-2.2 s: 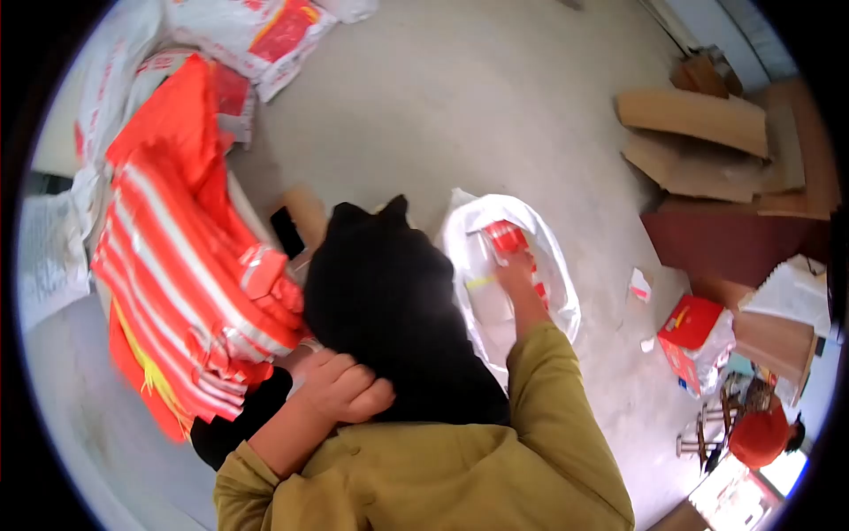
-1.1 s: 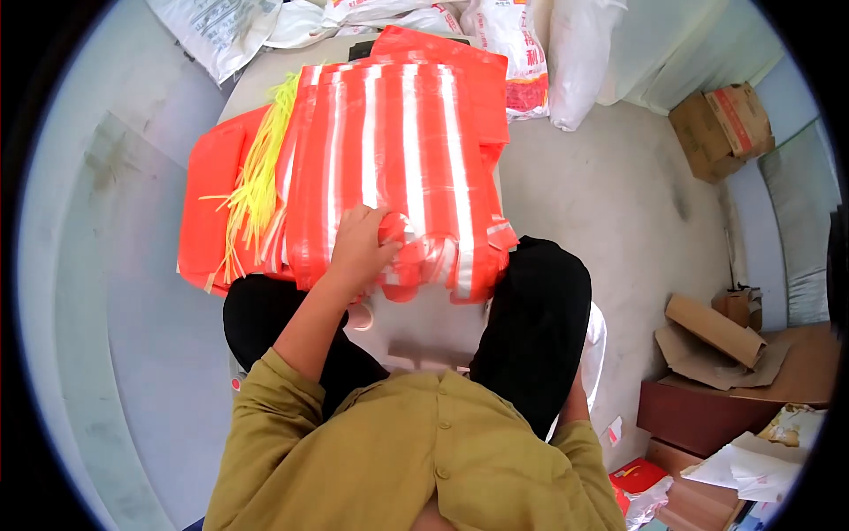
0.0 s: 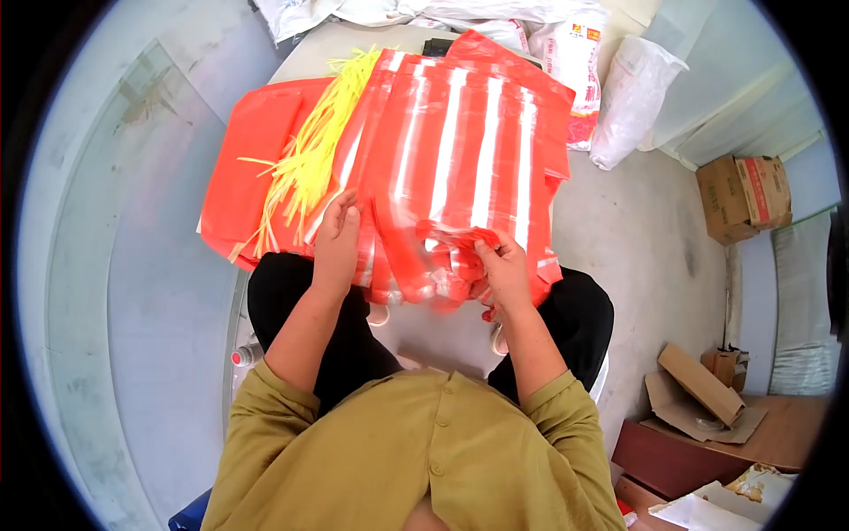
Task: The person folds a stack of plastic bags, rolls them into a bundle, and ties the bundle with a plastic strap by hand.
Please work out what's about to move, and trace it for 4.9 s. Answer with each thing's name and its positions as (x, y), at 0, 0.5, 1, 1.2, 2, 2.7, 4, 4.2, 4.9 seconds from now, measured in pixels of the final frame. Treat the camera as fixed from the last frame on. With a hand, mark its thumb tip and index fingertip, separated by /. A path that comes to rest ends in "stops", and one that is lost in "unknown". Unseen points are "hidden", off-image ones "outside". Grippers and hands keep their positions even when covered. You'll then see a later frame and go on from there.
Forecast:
bunch of red-and-white striped plastic bags: (462, 162) (461, 159) (458, 165) (455, 171) (453, 177) (457, 155) (457, 159) (454, 158) (449, 193)
left hand: (355, 208)/(353, 191) (365, 185)/(361, 169) (364, 207)/(363, 192) (374, 258)/(355, 225) (352, 276)/(353, 245) (402, 216)/(407, 203) (445, 242)/(455, 233) (441, 238)/(452, 234) (420, 288)/(456, 266)
right hand: (476, 241)/(472, 234) (483, 234)/(477, 229) (472, 246)/(466, 239) (457, 259)/(452, 250) (379, 310)/(366, 295) (471, 237)/(475, 215) (548, 237)/(547, 226) (537, 236)/(546, 218) (513, 321)/(533, 278)

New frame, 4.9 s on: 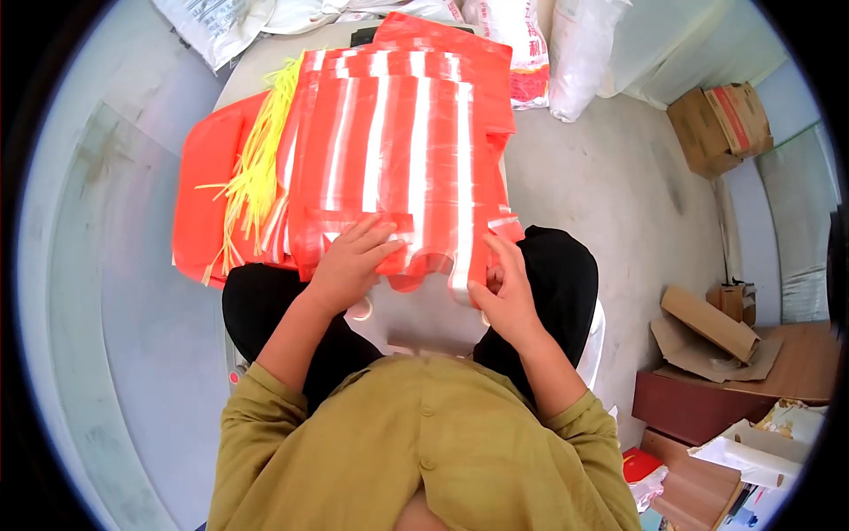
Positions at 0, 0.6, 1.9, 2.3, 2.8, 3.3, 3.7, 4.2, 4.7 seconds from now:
bunch of red-and-white striped plastic bags: (395, 173) (390, 158) (394, 151) (392, 148) (392, 148) (397, 173) (397, 186) stops
left hand: (372, 271)/(401, 241) (374, 268)/(384, 251) (385, 230)/(383, 211) (369, 241)/(377, 215) (367, 232)/(377, 214) (342, 251)/(346, 232) (339, 235)/(329, 232) (334, 222)/(327, 221) (339, 259)/(339, 226)
right hand: (473, 286)/(485, 238) (423, 210)/(409, 198) (411, 252)/(402, 233) (408, 249)/(402, 220) (413, 243)/(403, 216) (429, 241)/(426, 240) (425, 212)/(430, 213) (477, 225)/(479, 207) (471, 246)/(469, 219)

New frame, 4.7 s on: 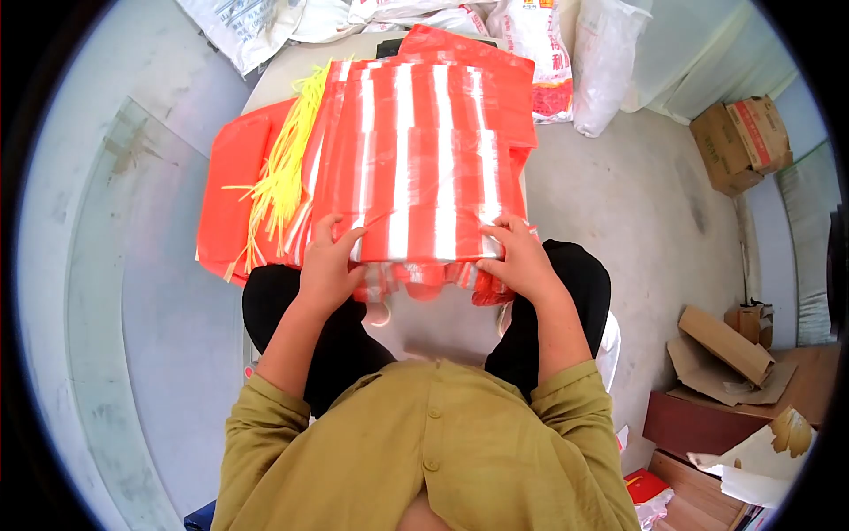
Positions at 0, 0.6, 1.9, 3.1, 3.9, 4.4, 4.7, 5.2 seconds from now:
bunch of red-and-white striped plastic bags: (422, 196) (425, 215) (427, 213) (419, 199) (429, 200) (442, 195) (434, 230) (438, 236)
left hand: (358, 265)/(360, 232) (340, 248)/(341, 238) (391, 262)/(398, 219) (366, 194)/(367, 159) (380, 223)/(395, 192) (381, 241)/(393, 216) (419, 276)/(427, 246) (427, 289)/(415, 232)
right hand: (487, 258)/(486, 231) (516, 250)/(506, 235) (471, 247)/(475, 211) (478, 188)/(473, 157) (482, 220)/(465, 186) (508, 170)/(505, 143) (449, 249)/(439, 219) (452, 243)/(463, 208)

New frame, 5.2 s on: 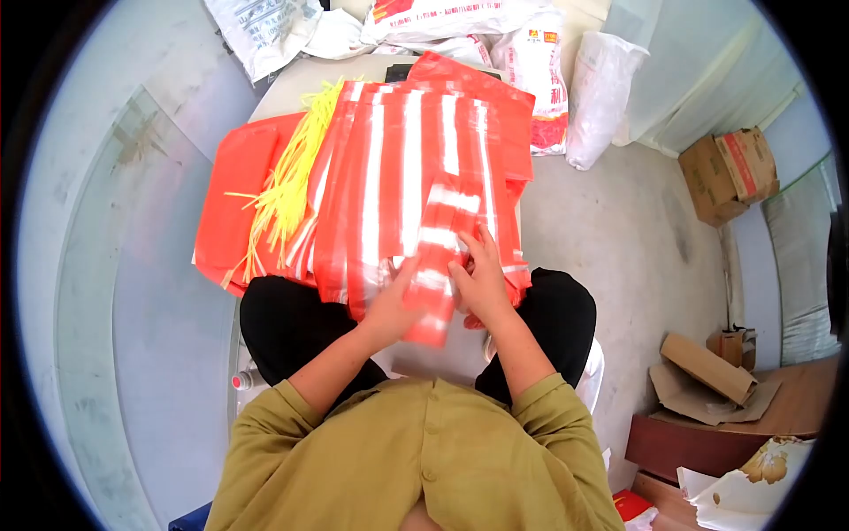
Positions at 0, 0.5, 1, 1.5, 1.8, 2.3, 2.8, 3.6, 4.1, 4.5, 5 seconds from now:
bunch of red-and-white striped plastic bags: (439, 260) (437, 265) (438, 263) (440, 266) (456, 268) (448, 280) (457, 259) (465, 251) stops
yellow plastic strap: hidden hidden hidden hidden (292, 235) (374, 222) (399, 232) (439, 241) (446, 230) (441, 233) (451, 230)
left hand: (426, 310)/(417, 255) (429, 318)/(427, 271) (413, 338)/(428, 306) (299, 242)/(291, 237) (276, 227)/(303, 222) (405, 286)/(426, 285) (447, 263)/(426, 231) (455, 264)/(452, 245) (439, 266)/(441, 245) (399, 249)/(400, 241) (444, 242)/(455, 220)
right hand: (451, 267)/(463, 235) (432, 258)/(468, 217) (434, 260)/(464, 217) (442, 257)/(471, 210) (465, 243)/(497, 211) (453, 261)/(460, 220) (470, 236)/(500, 204) (502, 249)/(502, 256) (459, 239)/(445, 225) (450, 249)/(440, 231) (449, 238)/(446, 242)

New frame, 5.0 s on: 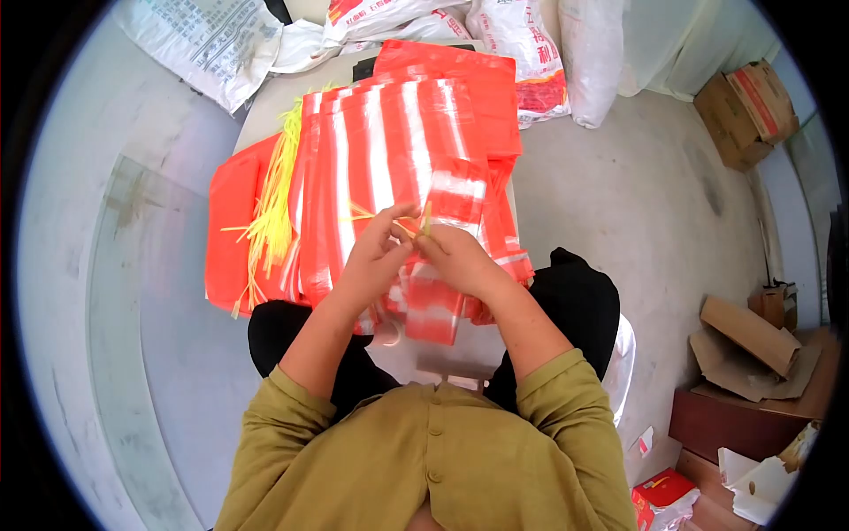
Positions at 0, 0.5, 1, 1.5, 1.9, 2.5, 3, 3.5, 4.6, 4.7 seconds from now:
yellow plastic strap: (419, 234) (430, 230) (437, 242) (432, 231) (441, 235) (441, 245) (430, 242) (425, 252) (436, 247) (438, 248)
left hand: (412, 248)/(419, 223) (424, 236)/(422, 236) (427, 239)/(425, 240) (423, 236)/(424, 240) (422, 235)/(419, 235) (430, 242)/(407, 250) (414, 245)/(405, 251) (409, 246)/(404, 248) stops
right hand: (419, 243)/(421, 245) (440, 239)/(435, 227) (445, 245)/(443, 246) (434, 242)/(439, 241) (454, 235)/(453, 239) (451, 244)/(453, 247) (440, 243)/(435, 243) (455, 268)/(442, 266) (460, 265)/(469, 262) (463, 263)/(471, 262)

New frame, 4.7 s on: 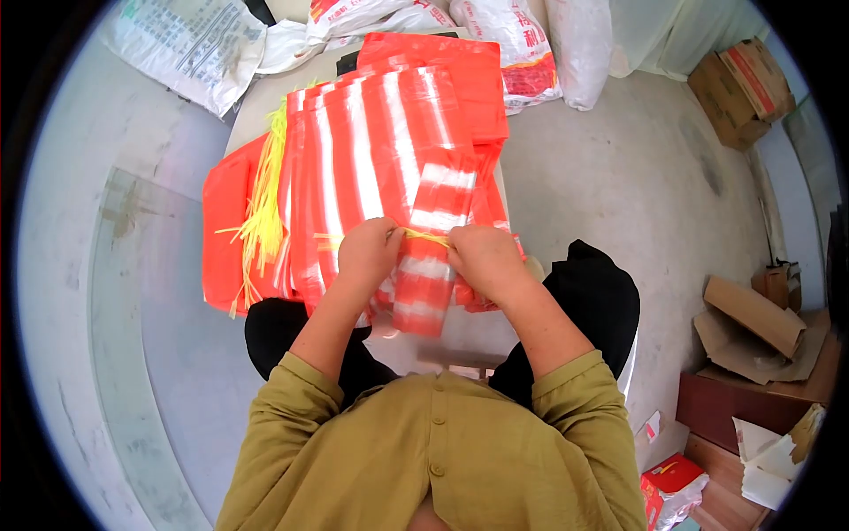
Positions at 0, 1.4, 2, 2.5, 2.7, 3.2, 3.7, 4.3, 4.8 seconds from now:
bunch of red-and-white striped plastic bags: (432, 242) (430, 249) (434, 249) (436, 247) (435, 247) (436, 248) (436, 247) (433, 251) (419, 281)
yellow plastic strap: (424, 236) (410, 241) (423, 221) (422, 233) (422, 230) (422, 233) (427, 238) (417, 242) (412, 278)
left hand: (398, 231)/(393, 233) (403, 247)/(406, 255) (415, 236)/(416, 239) (421, 240)/(419, 241) (417, 239)/(418, 240) (415, 230)/(419, 239) (404, 220)/(398, 217) (406, 270)/(409, 251) (411, 305)/(426, 293)
right hand: (451, 250)/(459, 249) (413, 246)/(411, 242) (426, 230)/(428, 216) (431, 231)/(423, 228) (432, 232)/(426, 227) (432, 235)/(425, 229) (450, 257)/(448, 245) (449, 243)/(448, 216) (433, 274)/(443, 228)

